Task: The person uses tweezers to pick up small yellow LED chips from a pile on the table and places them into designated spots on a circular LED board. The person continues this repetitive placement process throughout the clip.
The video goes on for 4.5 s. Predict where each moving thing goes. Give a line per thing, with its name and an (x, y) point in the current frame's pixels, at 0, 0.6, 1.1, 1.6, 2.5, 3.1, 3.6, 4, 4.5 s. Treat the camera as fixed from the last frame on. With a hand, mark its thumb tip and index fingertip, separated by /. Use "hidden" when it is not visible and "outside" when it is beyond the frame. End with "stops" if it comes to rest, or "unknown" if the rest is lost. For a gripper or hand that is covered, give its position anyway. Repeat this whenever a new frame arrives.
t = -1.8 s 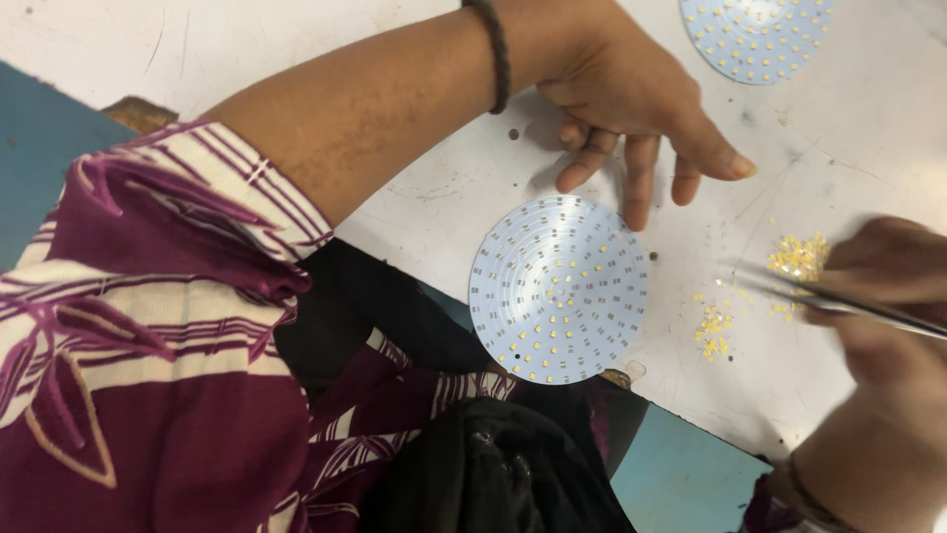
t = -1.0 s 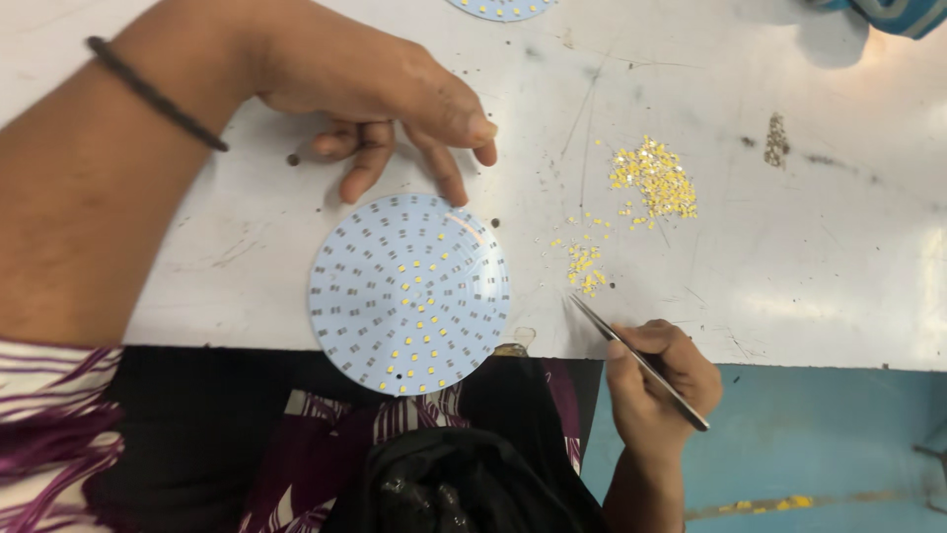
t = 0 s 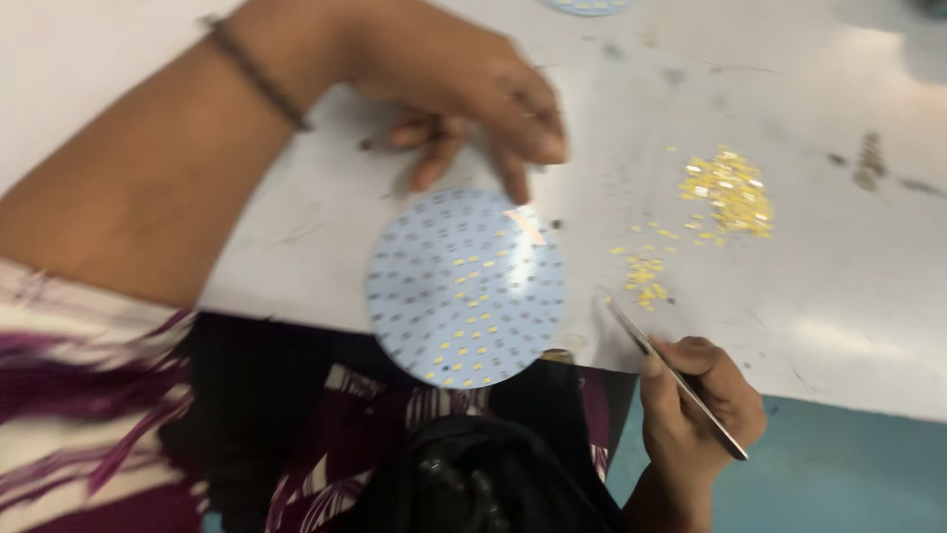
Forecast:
metal tweezers: (678, 379) (584, 347) (675, 336) (660, 330) (598, 320) (595, 308) (667, 325) (662, 327) (539, 354)
left hand: (545, 157)/(535, 148) (541, 156)/(532, 141) (535, 165)/(529, 153) (532, 168)/(530, 158) (542, 180)/(539, 167) (535, 176)/(535, 159) (529, 190)/(539, 176) (534, 195)/(531, 175) (517, 189)/(525, 173)
right hand: (643, 347)/(650, 338) (547, 339)/(562, 321) (659, 313)/(662, 301) (636, 308)/(645, 301) (567, 320)/(571, 302) (571, 313)/(574, 292) (649, 307)/(657, 294) (643, 306)/(650, 296) (515, 327)/(532, 325)

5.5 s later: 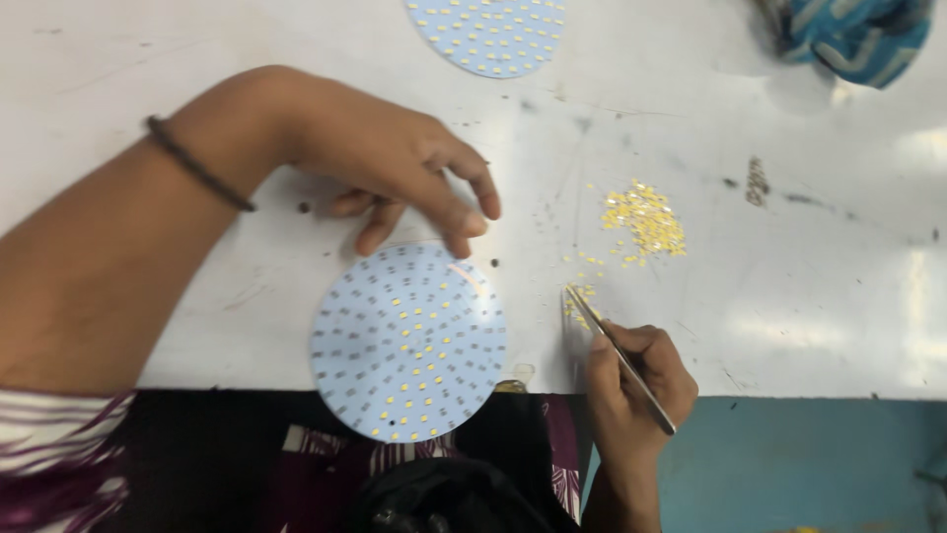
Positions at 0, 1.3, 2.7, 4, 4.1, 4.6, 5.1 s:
metal tweezers: (621, 360) (628, 322) (625, 345) (568, 336) (521, 346) (470, 345) (552, 308)
left hand: (464, 239)/(479, 216) (477, 246)/(485, 211) (471, 240)/(485, 210) (467, 237)/(484, 214) (465, 241)/(483, 216) (462, 227)/(479, 201) (465, 198)/(482, 171)
right hand: (600, 331)/(606, 327) (615, 302)/(619, 296) (599, 318)/(603, 313) (551, 323)/(559, 311) (488, 336)/(501, 319) (435, 337)/(448, 320) (529, 290)/(531, 294)

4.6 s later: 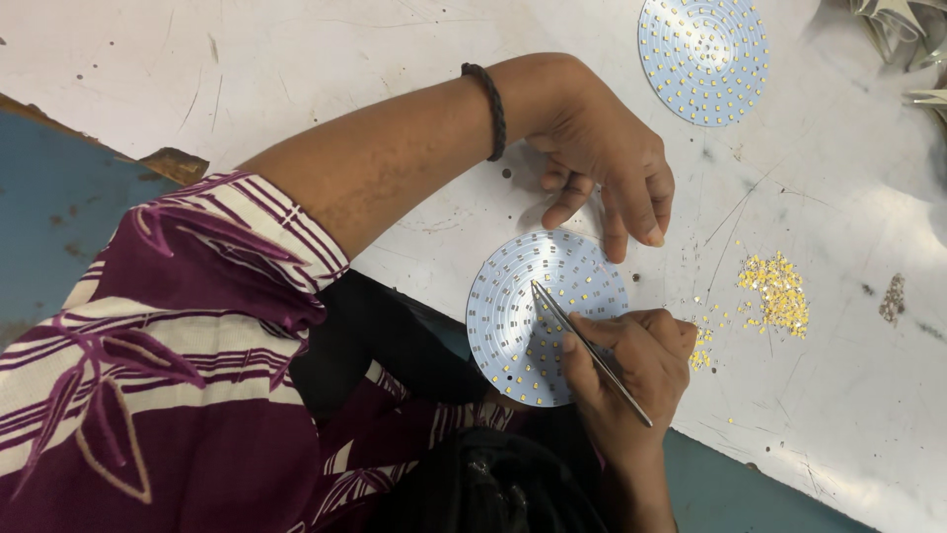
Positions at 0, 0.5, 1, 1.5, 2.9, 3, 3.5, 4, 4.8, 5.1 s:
metal tweezers: (592, 354) (683, 348) (865, 339) (860, 362) (832, 516) (804, 522) (772, 506) (762, 501) (821, 449) (693, 428)
small yellow LED chip: hidden hidden hidden hidden (785, 427) (785, 427) (785, 427) (763, 431) (670, 378) (635, 359)
left hand: (638, 246)/(638, 231) (649, 223)/(649, 206) (695, 137)/(684, 115) (683, 147)/(677, 129) (601, 204)/(592, 180) (585, 204)/(579, 180) (526, 182)/(541, 172) (503, 179)/(524, 166) (586, 206)/(585, 175) (628, 193)/(620, 169)
right hand: (560, 335)/(579, 324) (669, 323)/(662, 329) (886, 333)/(854, 322) (869, 355)/(871, 322) (817, 483)/(822, 486) (787, 489)/(792, 489) (744, 487)/(758, 477) (736, 483)/(751, 473) (840, 477)/(821, 470) (677, 405)/(672, 402)

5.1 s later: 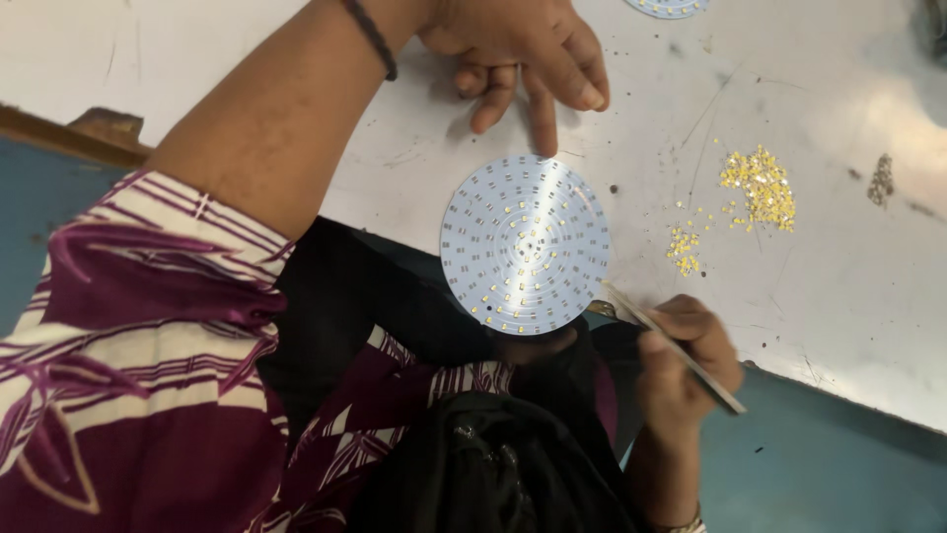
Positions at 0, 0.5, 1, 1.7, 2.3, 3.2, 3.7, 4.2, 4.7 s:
metal tweezers: (675, 348) (608, 349) (689, 382) (726, 298) (725, 403) (705, 383) (697, 377) (680, 370) (676, 354)
partly filled round LED board: (525, 244) (525, 244) (525, 244) (563, 194) (564, 238) (578, 232) stops
small yellow LED chip: (604, 283) (546, 283) (545, 281) hidden hidden hidden hidden hidden hidden
left hand: (578, 107)/(577, 89) (576, 116)/(571, 97) (574, 104)/(569, 83) outside (578, 86)/(564, 78) (556, 78)/(551, 72) (554, 86)/(550, 73) (570, 87)/(574, 64) (569, 83)/(568, 61)
right hand: (656, 327)/(654, 326) (581, 327)/(595, 322) (675, 371)/(666, 358) (755, 319)/(736, 328) (712, 374)/(725, 377) (685, 357)/(697, 359) (673, 349)/(691, 356) (649, 343)/(662, 343) (645, 342)/(659, 332)

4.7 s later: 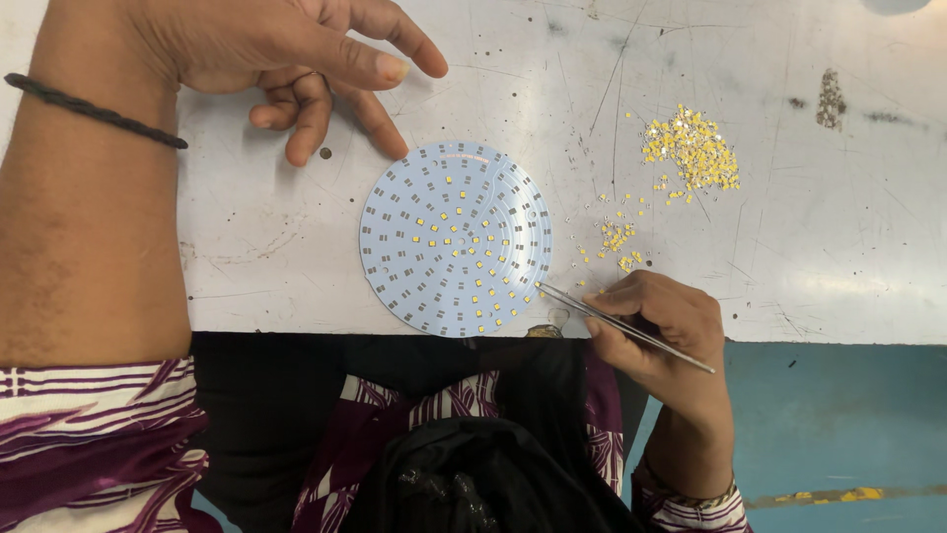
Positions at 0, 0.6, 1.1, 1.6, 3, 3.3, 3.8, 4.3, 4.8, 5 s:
metal tweezers: (624, 327) (619, 346) (639, 287) (646, 286) (663, 299) (667, 298) (667, 300) (655, 323) (590, 366) (588, 365)
left hand: (395, 81)/(410, 52) (402, 84)/(413, 51) (395, 79)/(420, 53) (397, 77)/(418, 57) (392, 103)/(430, 73) (392, 109)/(435, 77) (393, 112)/(437, 79) (406, 114)/(441, 79) (397, 108)/(433, 80) (396, 108)/(431, 82)
right hand: (590, 323)/(602, 308) (582, 334)/(606, 322) (606, 292)/(609, 277) (614, 287)/(622, 276) (626, 298)/(636, 284) (628, 295)/(640, 283) (629, 296)/(643, 284) (612, 310)/(624, 302) (553, 345)/(571, 338) (548, 342)/(567, 332)

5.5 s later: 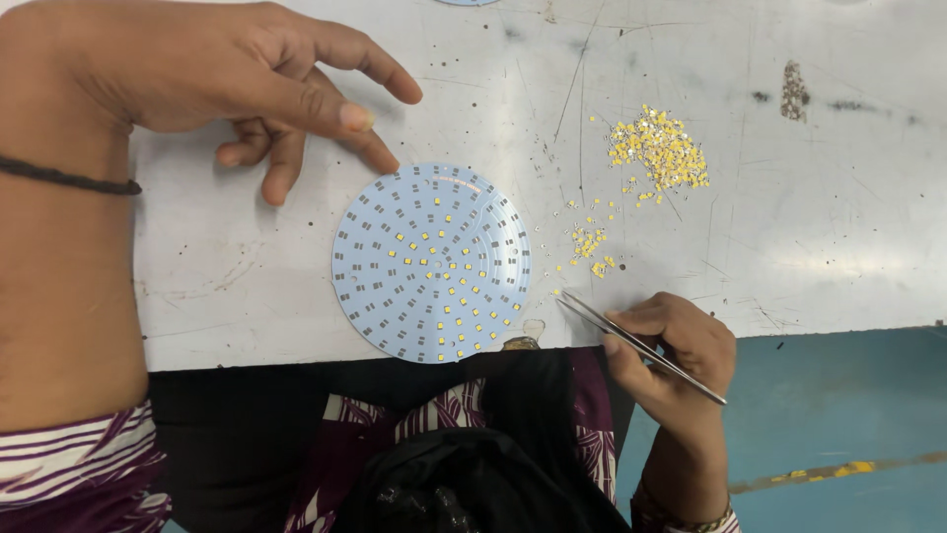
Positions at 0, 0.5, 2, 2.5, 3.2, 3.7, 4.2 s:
metal tweezers: (642, 346) (637, 344) (631, 328) (627, 327) (627, 324) (590, 308) (582, 301)
right hand: (603, 331)/(618, 323) (593, 329)/(605, 318) (597, 308)/(610, 300) (593, 308)/(606, 300) (595, 304)/(608, 294) (554, 312)/(562, 296) (549, 306)/(550, 291)

